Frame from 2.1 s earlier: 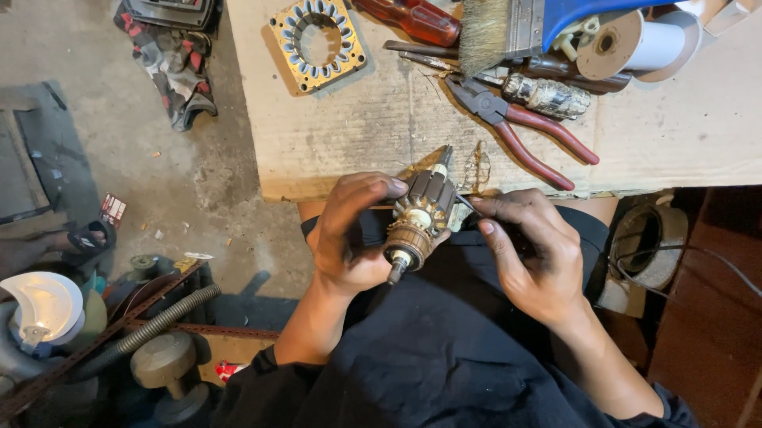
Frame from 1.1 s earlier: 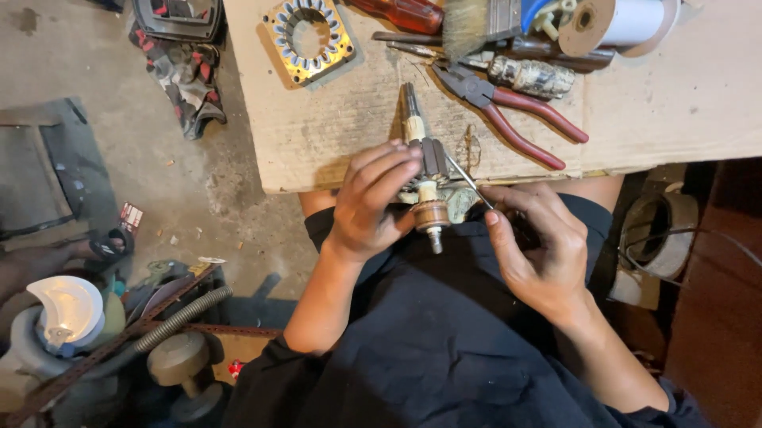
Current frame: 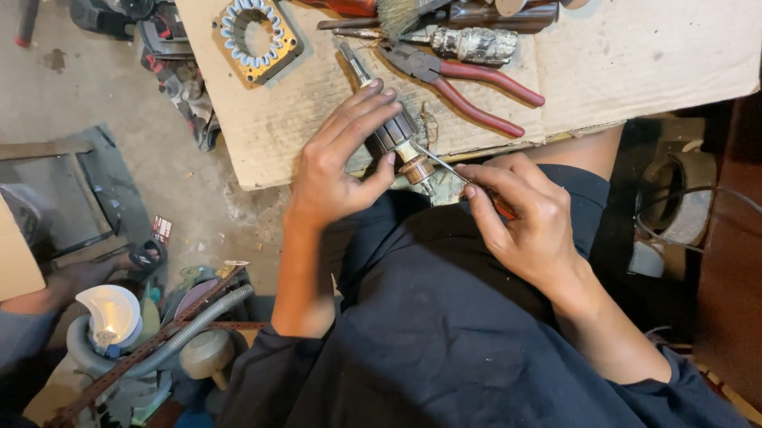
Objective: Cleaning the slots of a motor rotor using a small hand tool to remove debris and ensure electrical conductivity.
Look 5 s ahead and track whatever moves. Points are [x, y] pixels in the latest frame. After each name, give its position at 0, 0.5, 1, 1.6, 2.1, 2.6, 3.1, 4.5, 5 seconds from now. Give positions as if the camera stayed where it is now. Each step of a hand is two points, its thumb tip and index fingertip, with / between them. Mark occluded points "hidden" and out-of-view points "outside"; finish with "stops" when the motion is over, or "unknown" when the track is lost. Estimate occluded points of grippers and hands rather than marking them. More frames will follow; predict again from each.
small screwdriver with orange-red handle: [467, 181] [469, 174] [445, 145] [436, 160] [432, 159] [430, 155] [437, 152] [437, 162] [428, 161]
left hand: [390, 151]/[397, 109] [375, 113]/[403, 96] [380, 81]/[404, 100] [387, 86]/[402, 105] [377, 78]/[406, 111] stops
right hand: [471, 185]/[463, 169] [475, 180]/[462, 163] [473, 154]/[448, 139] [464, 177]/[439, 153] [461, 176]/[438, 151] [462, 172]/[437, 152] [474, 154]/[448, 147] [471, 167]/[445, 154] [463, 179]/[430, 153]

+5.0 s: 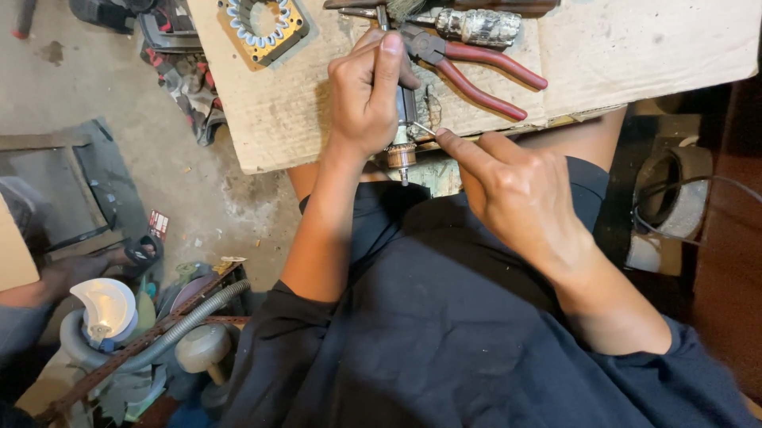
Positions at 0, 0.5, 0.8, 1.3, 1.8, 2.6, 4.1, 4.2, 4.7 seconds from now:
right hand: [471, 154]/[439, 127] [464, 126]/[433, 121] [470, 139]/[441, 124] [473, 159]/[448, 136] [475, 168]/[435, 129] [465, 165]/[438, 131] [475, 146]/[455, 131] [476, 149]/[454, 131] [466, 177]/[433, 132]

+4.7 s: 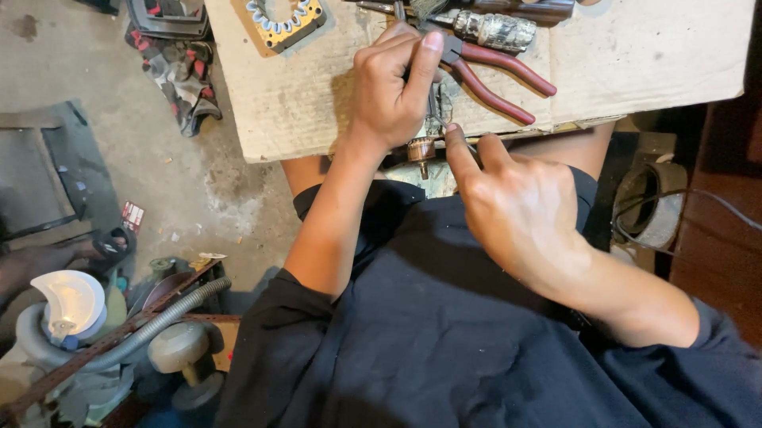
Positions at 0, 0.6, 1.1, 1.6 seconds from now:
metal motor rotor with copper commutator: [429, 102] [427, 107] [397, 103] [392, 103]
small screwdriver with orange-red handle: [446, 125] [451, 119] [425, 141] [416, 141]
left hand: [434, 40]/[428, 87] [435, 45]/[442, 87] [390, 68]/[381, 85] [385, 70]/[379, 79]
right hand: [483, 172]/[454, 125] [491, 121]/[463, 115] [458, 166]/[432, 136] [450, 164]/[424, 139]

